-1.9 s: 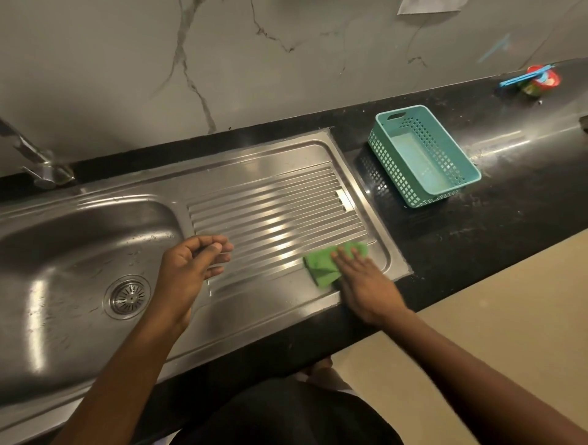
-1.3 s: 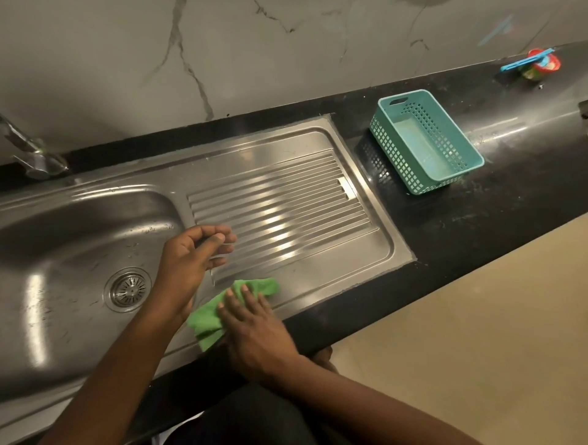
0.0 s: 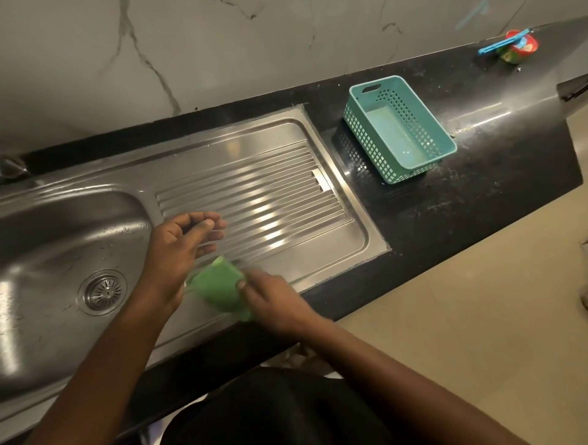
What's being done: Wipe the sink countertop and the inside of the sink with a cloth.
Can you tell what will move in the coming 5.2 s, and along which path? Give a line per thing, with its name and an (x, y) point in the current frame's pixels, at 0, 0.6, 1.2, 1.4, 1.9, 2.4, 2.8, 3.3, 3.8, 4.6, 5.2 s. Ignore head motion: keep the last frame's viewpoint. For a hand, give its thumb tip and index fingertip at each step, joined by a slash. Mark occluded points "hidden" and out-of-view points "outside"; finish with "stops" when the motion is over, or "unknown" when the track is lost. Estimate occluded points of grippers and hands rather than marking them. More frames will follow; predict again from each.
green cleaning cloth: (219, 286) (340, 227) (294, 254) (189, 309) (306, 249) (220, 265) (221, 267) (199, 251) (222, 241) (165, 276) (196, 246)
left hand: (206, 222)/(217, 216) (187, 225)/(198, 218) (159, 232)/(171, 225) (158, 233)/(170, 226) (146, 232)/(158, 225) (115, 252)/(126, 245) (109, 251)/(118, 244) (96, 256)/(108, 249) (94, 254)/(107, 246) (92, 246)/(102, 238) (105, 242)/(116, 235)
right hand: (242, 283)/(237, 283) (333, 235)/(356, 235) (292, 273)/(289, 263) (196, 328)/(193, 318) (317, 272)/(306, 249) (220, 294)/(210, 274) (239, 282)/(225, 266) (207, 283)/(196, 267) (237, 264)/(228, 244) (182, 291)/(169, 275) (206, 267)/(200, 257)

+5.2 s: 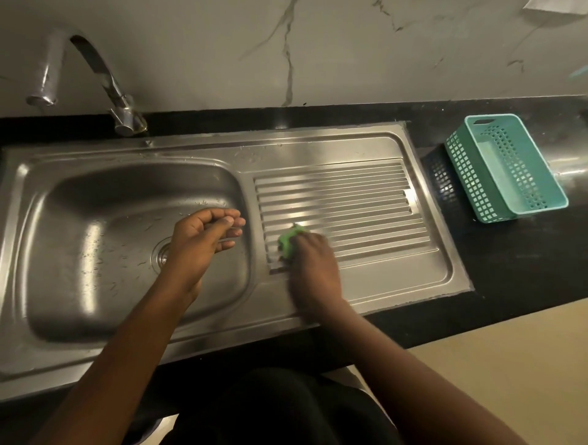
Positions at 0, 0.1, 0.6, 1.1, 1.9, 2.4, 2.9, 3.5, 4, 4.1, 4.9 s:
green cleaning cloth: (290, 239) (263, 244) (397, 200) (247, 211) (272, 210) (328, 201) (269, 192) (375, 162) (244, 177) (268, 173) (257, 147)
left hand: (227, 218)/(237, 214) (232, 217)/(243, 212) (225, 216)/(234, 211) (225, 214)/(233, 210) (221, 214)/(229, 210) (214, 209)/(223, 205) (207, 205)/(218, 201) (199, 208)/(208, 202) (210, 199)/(220, 195) (209, 199)/(219, 194) (191, 214)/(202, 209)
right hand: (296, 262)/(291, 250) (269, 268)/(260, 256) (401, 221)/(389, 212) (249, 235)/(239, 216) (277, 225)/(277, 217) (335, 222)/(332, 199) (275, 216)/(269, 196) (374, 177)/(371, 168) (250, 202)/(240, 179) (280, 198)/(271, 172) (241, 163)/(247, 148)

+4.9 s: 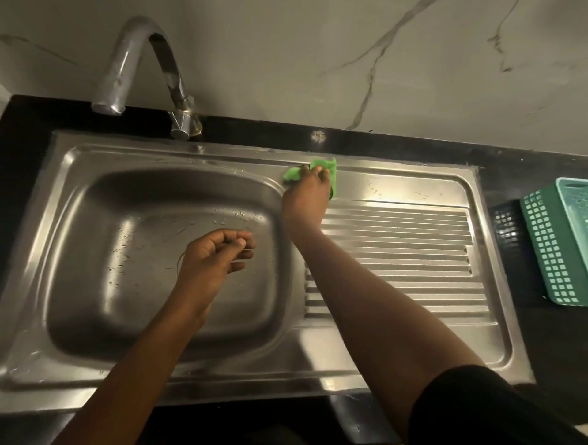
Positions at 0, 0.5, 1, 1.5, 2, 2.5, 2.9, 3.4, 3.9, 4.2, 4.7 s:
green cleaning cloth: (314, 172) (266, 195) (331, 154) (207, 179) (332, 172) (180, 162) (90, 153) (263, 163) (201, 148) (79, 168) (219, 171)
left hand: (237, 242)/(248, 238) (224, 255)/(237, 249) (212, 265)/(224, 259) (190, 276)/(203, 268) (150, 296)/(164, 288) (50, 278)/(60, 267) (10, 276)/(15, 266) (22, 274)/(30, 265) (19, 272)/(27, 265) (20, 266)/(32, 258) (26, 272)/(39, 263)
right hand: (294, 187)/(302, 171) (281, 191)/(267, 174) (323, 168)/(325, 154) (222, 179)/(210, 161) (330, 188)/(330, 169) (169, 197)/(174, 158) (120, 188)/(83, 160) (269, 182)/(268, 159) (202, 178)/(212, 141) (89, 196)/(78, 157) (224, 180)/(228, 164)

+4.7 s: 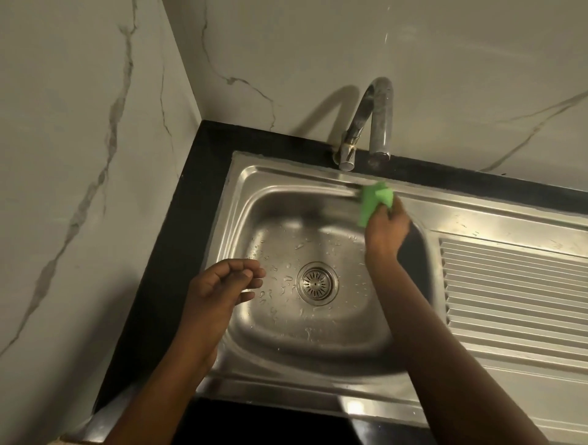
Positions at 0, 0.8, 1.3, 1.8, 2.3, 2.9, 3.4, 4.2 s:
green cleaning cloth: (375, 201) (258, 174) (227, 193) (196, 353) (272, 419) outside (470, 391) (311, 346)
left hand: (244, 275)/(256, 268) (209, 287)/(221, 281) (176, 292)/(187, 283) (171, 303)/(182, 293) (189, 359)/(206, 350) (239, 400)/(260, 395) (262, 381)/(283, 377) (196, 326)/(214, 318)
right hand: (381, 210)/(382, 195) (268, 178)/(259, 170) (239, 215)/(224, 194) (219, 374)/(189, 357) (308, 422)/(272, 419) (498, 441)/outside (461, 428)/(460, 383) (325, 347)/(314, 333)

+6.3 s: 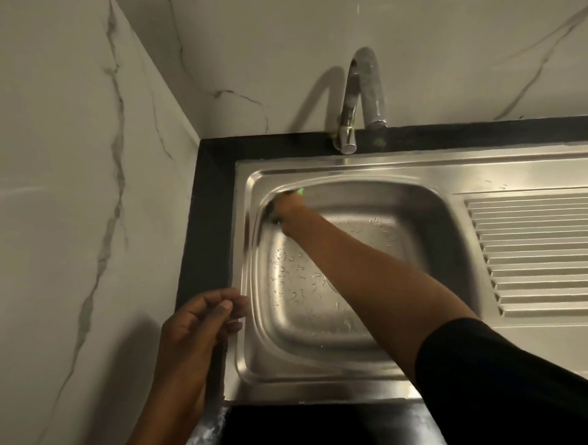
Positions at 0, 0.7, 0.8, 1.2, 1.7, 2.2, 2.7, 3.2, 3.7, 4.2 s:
green cleaning cloth: (298, 193) (269, 319) (273, 326) (409, 337) (419, 229) (384, 237) (399, 286) (350, 335) (309, 278) (399, 229)
left hand: (224, 305)/(236, 294) (233, 297)/(246, 284) (239, 294)/(250, 281) (241, 289)/(254, 280) (260, 299)/(273, 289) (267, 310)/(278, 298) (263, 308)/(274, 295) (258, 300)/(271, 291) (244, 311)/(257, 302) (239, 314)/(247, 307)
right hand: (278, 203)/(272, 201) (284, 346)/(282, 339) (293, 347)/(286, 339) (419, 337)/(422, 332) (435, 250)/(434, 240) (394, 232)/(372, 214) (408, 280)/(405, 273) (339, 318)/(346, 318) (314, 283)/(311, 278) (379, 241)/(392, 232)

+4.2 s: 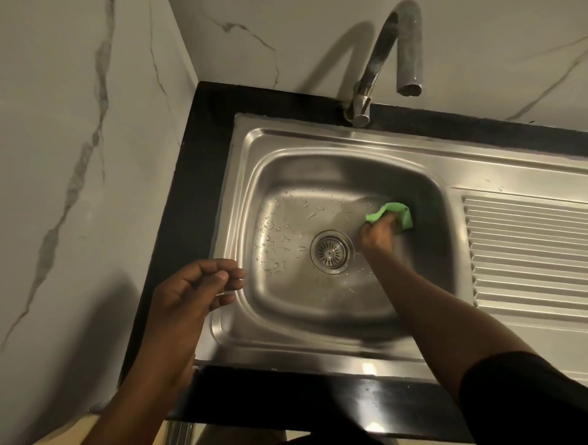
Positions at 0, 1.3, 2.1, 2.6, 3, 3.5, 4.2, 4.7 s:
green cleaning cloth: (391, 215) (316, 295) (393, 244) (324, 290) (338, 286) (383, 237) (276, 262) (362, 301)
left hand: (223, 275)/(233, 268) (229, 284)/(246, 274) (227, 277)/(243, 267) (234, 271)/(249, 261) (232, 266)/(243, 257) (219, 267)/(234, 260) (220, 275)/(235, 267) (212, 273)/(229, 265)
right hand: (370, 224)/(384, 217) (330, 283)/(336, 288) (376, 267)/(383, 231) (322, 296)/(313, 265) (345, 291)/(350, 278) (372, 250)/(389, 235) (294, 276)/(275, 275) (374, 301)/(371, 299)

